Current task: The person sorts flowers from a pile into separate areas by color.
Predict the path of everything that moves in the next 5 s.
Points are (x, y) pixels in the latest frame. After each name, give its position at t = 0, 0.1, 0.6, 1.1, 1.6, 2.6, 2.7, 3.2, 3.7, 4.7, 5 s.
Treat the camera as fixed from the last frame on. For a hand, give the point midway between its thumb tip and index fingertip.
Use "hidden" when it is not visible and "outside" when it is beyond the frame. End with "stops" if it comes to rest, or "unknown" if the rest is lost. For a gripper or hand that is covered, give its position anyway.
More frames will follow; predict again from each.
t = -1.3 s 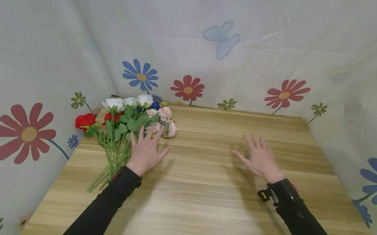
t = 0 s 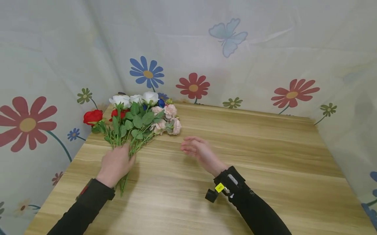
white rose: (140, 125) (140, 125) (140, 125) (139, 124) (141, 122) (176, 116) (182, 115) (203, 116) (211, 120) (218, 127) (227, 130)
left hand: (137, 149) (136, 151) (131, 154) (132, 155) (138, 147) (175, 145) (180, 145) (200, 150) (209, 153) (203, 150) (196, 144)
right hand: (189, 140) (188, 141) (187, 142) (187, 143) (188, 143) (201, 140) (204, 139) (211, 133) (210, 132) (218, 139) (227, 142)

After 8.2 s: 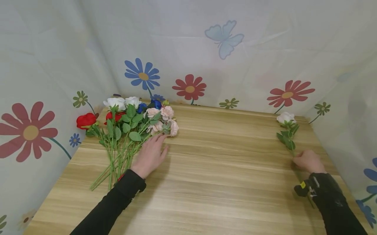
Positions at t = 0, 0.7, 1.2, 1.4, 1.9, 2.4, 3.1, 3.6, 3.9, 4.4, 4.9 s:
white rose: (128, 128) (128, 128) (128, 128) (128, 128) (128, 128) (128, 128) (129, 128) (129, 129) (128, 128) (133, 126) (144, 122)
left hand: (171, 140) (168, 138) (163, 138) (160, 138) (147, 141) (133, 148) (132, 150) (134, 150) (134, 150) (137, 147) (148, 140)

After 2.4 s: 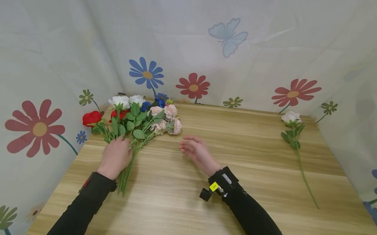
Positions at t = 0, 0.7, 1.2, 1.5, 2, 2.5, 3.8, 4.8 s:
white rose: (132, 126) (132, 127) (133, 127) (132, 126) (137, 124) (147, 120) (186, 119) (197, 124)
left hand: (136, 145) (136, 148) (137, 148) (138, 148) (141, 145) (152, 138) (192, 133) (195, 134)
right hand: (188, 139) (183, 142) (181, 143) (182, 144) (184, 143) (189, 143) (193, 156) (202, 158)

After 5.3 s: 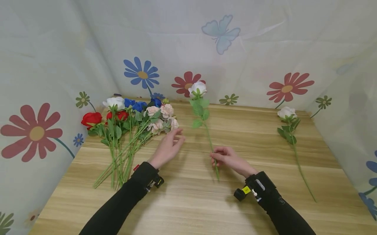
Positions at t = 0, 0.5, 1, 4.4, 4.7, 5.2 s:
white rose: (204, 123) (218, 124) (242, 124) (285, 138) stops
left hand: (187, 132) (184, 134) (182, 135) (179, 137) (177, 136) (169, 140)
right hand: (213, 156) (228, 155) (253, 156) (296, 150) (285, 140) (245, 130)

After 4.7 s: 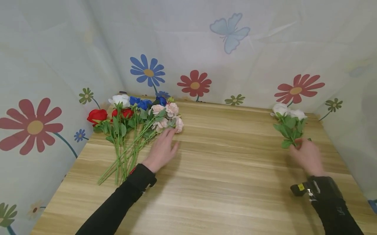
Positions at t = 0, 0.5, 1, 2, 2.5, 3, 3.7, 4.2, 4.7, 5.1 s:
white rose: (120, 131) (120, 131) (120, 131) (120, 131) (120, 131) (120, 130) (122, 129) (123, 123) (140, 115) (162, 111)
left hand: (181, 135) (174, 139) (156, 141) (122, 154) (123, 155) (126, 150) (131, 146) (133, 142) (147, 138) (167, 136)
right hand: (293, 143) (251, 131) (222, 127) (187, 136) (185, 137) (186, 138) (187, 139) (191, 140) (195, 142) (200, 145)

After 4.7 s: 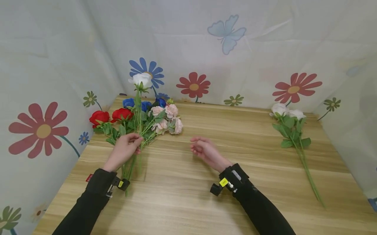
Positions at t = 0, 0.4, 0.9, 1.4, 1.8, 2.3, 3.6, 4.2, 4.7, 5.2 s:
white rose: (140, 116) (161, 112) (180, 111) (188, 115) (192, 118) (196, 122) (254, 128) (284, 132) (288, 137) hidden
left hand: (147, 138) (166, 137) (187, 137) (197, 139) (201, 140) (198, 139) (177, 135) stops
right hand: (194, 142) (200, 145) (202, 151) (197, 155) (198, 155) (204, 157) (264, 158) (295, 163) (306, 165) unknown

